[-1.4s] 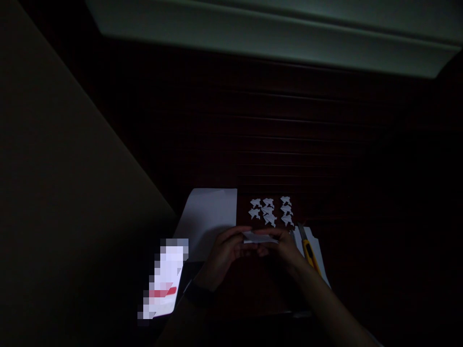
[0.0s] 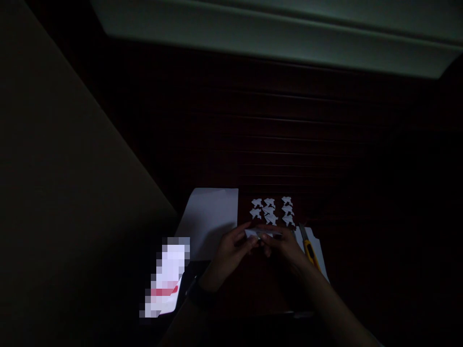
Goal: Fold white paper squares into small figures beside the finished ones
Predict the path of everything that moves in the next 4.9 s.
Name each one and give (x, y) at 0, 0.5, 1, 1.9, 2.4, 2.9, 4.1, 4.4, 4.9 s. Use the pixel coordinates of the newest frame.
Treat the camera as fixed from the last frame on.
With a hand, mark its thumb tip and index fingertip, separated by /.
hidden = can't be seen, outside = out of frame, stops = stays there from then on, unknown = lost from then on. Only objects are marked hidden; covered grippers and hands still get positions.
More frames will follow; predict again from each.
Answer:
left hand: (256, 239)/(254, 222) (245, 233)/(251, 228) (248, 235)/(253, 228) (248, 233)/(251, 226) (247, 235)/(251, 228) (244, 232)/(249, 225) (248, 240)/(247, 239) (249, 239)/(249, 241) (254, 243)/(254, 239)

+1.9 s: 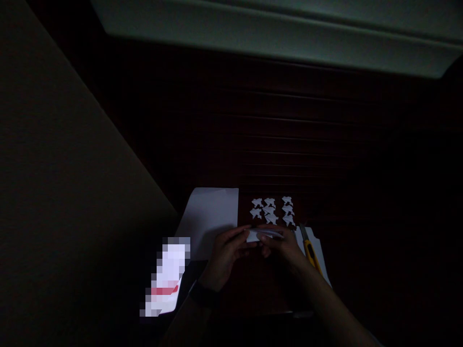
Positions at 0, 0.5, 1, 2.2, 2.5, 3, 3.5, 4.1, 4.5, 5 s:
white paper square: (260, 234) (260, 234) (261, 233) (258, 237) (258, 236) (259, 239) (260, 245) stops
left hand: (248, 233)/(252, 226) (247, 234)/(251, 228) (244, 232)/(249, 225) (248, 239)/(247, 238) (250, 239)/(249, 241) (255, 243)/(254, 239) (254, 246)/(254, 241) (254, 246)/(254, 241) (252, 246)/(253, 240) (249, 247)/(253, 237)
right hand: (264, 237)/(260, 228) (263, 238)/(259, 227) (264, 235)/(261, 227) (261, 234)/(261, 234) (263, 235)/(263, 233) (262, 238)/(263, 233) (261, 244)/(262, 234) (261, 245)/(262, 234) stops

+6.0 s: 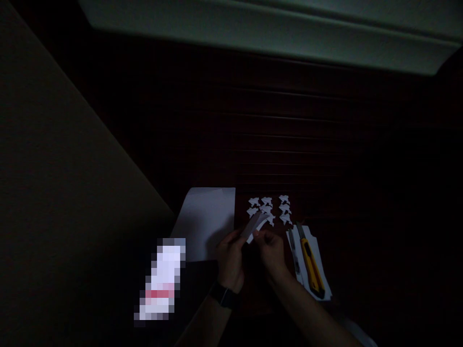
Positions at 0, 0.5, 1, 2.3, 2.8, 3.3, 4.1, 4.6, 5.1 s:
white paper square: (253, 227) (250, 224) (249, 224) (257, 241) (256, 244) (254, 249) (258, 244) (257, 240) (259, 249)
left hand: (248, 234)/(246, 227) (250, 232)/(248, 233) (249, 232)/(248, 231) (251, 240)/(251, 248) (247, 235)/(248, 238) (243, 233)/(245, 235) (252, 242)/(256, 244) (250, 239)/(255, 232) (251, 244)/(256, 240)
right hand: (256, 232)/(255, 241) (252, 234)/(248, 245) (249, 235)/(247, 243) (263, 240)/(259, 239) (261, 246)/(258, 246) (259, 250)/(259, 253) (263, 242)/(261, 243) (266, 239)/(257, 230) (265, 244)/(256, 238)

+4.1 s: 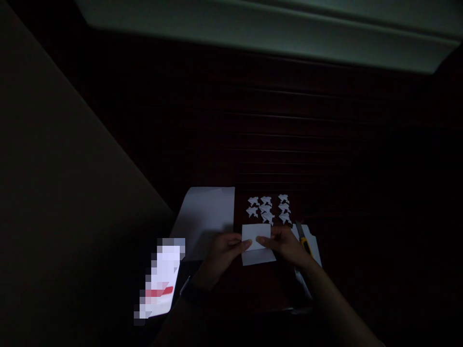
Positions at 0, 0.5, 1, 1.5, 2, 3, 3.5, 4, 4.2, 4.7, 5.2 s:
white paper square: (257, 244) (256, 239) (257, 249) (253, 243) (249, 236) (252, 241) (252, 250) (246, 257) (246, 263) (247, 245) (249, 249)
left hand: (251, 242)/(255, 243) (248, 239)/(254, 232) (250, 244)/(255, 239) (245, 237)/(249, 228) (241, 233)/(239, 230) (249, 235)/(250, 229) (249, 238)/(251, 230) (246, 233)/(246, 228) (248, 237)/(247, 230) (251, 243)/(250, 227) (250, 243)/(250, 240)
right hand: (262, 241)/(260, 242) (264, 239)/(256, 230) (264, 243)/(254, 237) (264, 238)/(252, 234) (263, 240)/(249, 231) (257, 234)/(255, 235) (258, 236)/(254, 232) (257, 261)/(254, 253) (262, 274)/(256, 268) (262, 244)/(259, 249) (269, 249)/(267, 254)

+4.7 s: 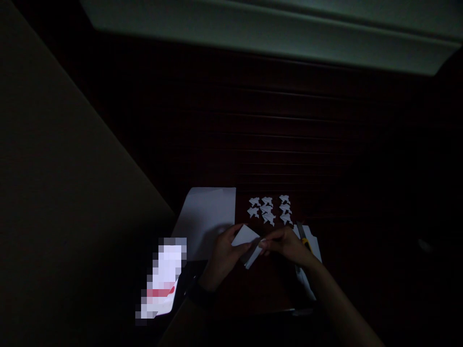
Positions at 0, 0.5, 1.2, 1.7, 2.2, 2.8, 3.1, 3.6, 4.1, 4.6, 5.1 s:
white paper square: (248, 245) (251, 249) (250, 247) (252, 244) (255, 264) (249, 238) (252, 239) (255, 242) stops
left hand: (253, 243)/(251, 227) (251, 243)/(251, 240) (248, 243)/(250, 237) (254, 240)/(257, 238) (260, 247)/(262, 249) (241, 229)/(242, 227) (247, 232)/(244, 224) (250, 238)/(250, 238) (249, 236)/(252, 232) (249, 236)/(251, 240) (249, 235)/(250, 242)
right hand: (263, 245)/(260, 249) (270, 249)/(268, 254) (272, 247)/(262, 226) (268, 238)/(267, 245) (262, 256)/(265, 259) (254, 238)/(254, 221) (258, 235)/(252, 223) (260, 233)/(256, 226) stops

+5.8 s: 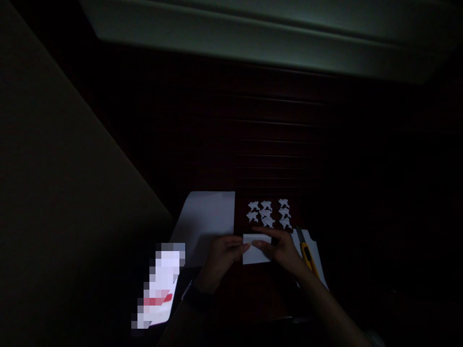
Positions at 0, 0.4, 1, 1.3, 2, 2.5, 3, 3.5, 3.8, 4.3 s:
white paper square: (256, 249) (254, 248) (251, 250) (252, 252) (253, 255) (254, 254) (256, 257) (259, 260) (256, 257) (257, 255)
left hand: (250, 244)/(251, 245) (251, 243)/(251, 238) (250, 240)/(250, 233) (250, 241)/(252, 235) (252, 242)/(253, 238) (252, 243)/(253, 240) (254, 246)/(254, 243) (257, 250)/(257, 248) (253, 245)/(254, 244) (255, 245)/(255, 237)
right hand: (259, 242)/(256, 229) (257, 238)/(254, 234) (257, 240)/(252, 228) (259, 239)/(254, 233) (260, 240)/(254, 238) (259, 241)/(255, 233) (258, 238)/(258, 240) (259, 241)/(262, 248) (259, 241)/(259, 245) (260, 236)/(261, 243)

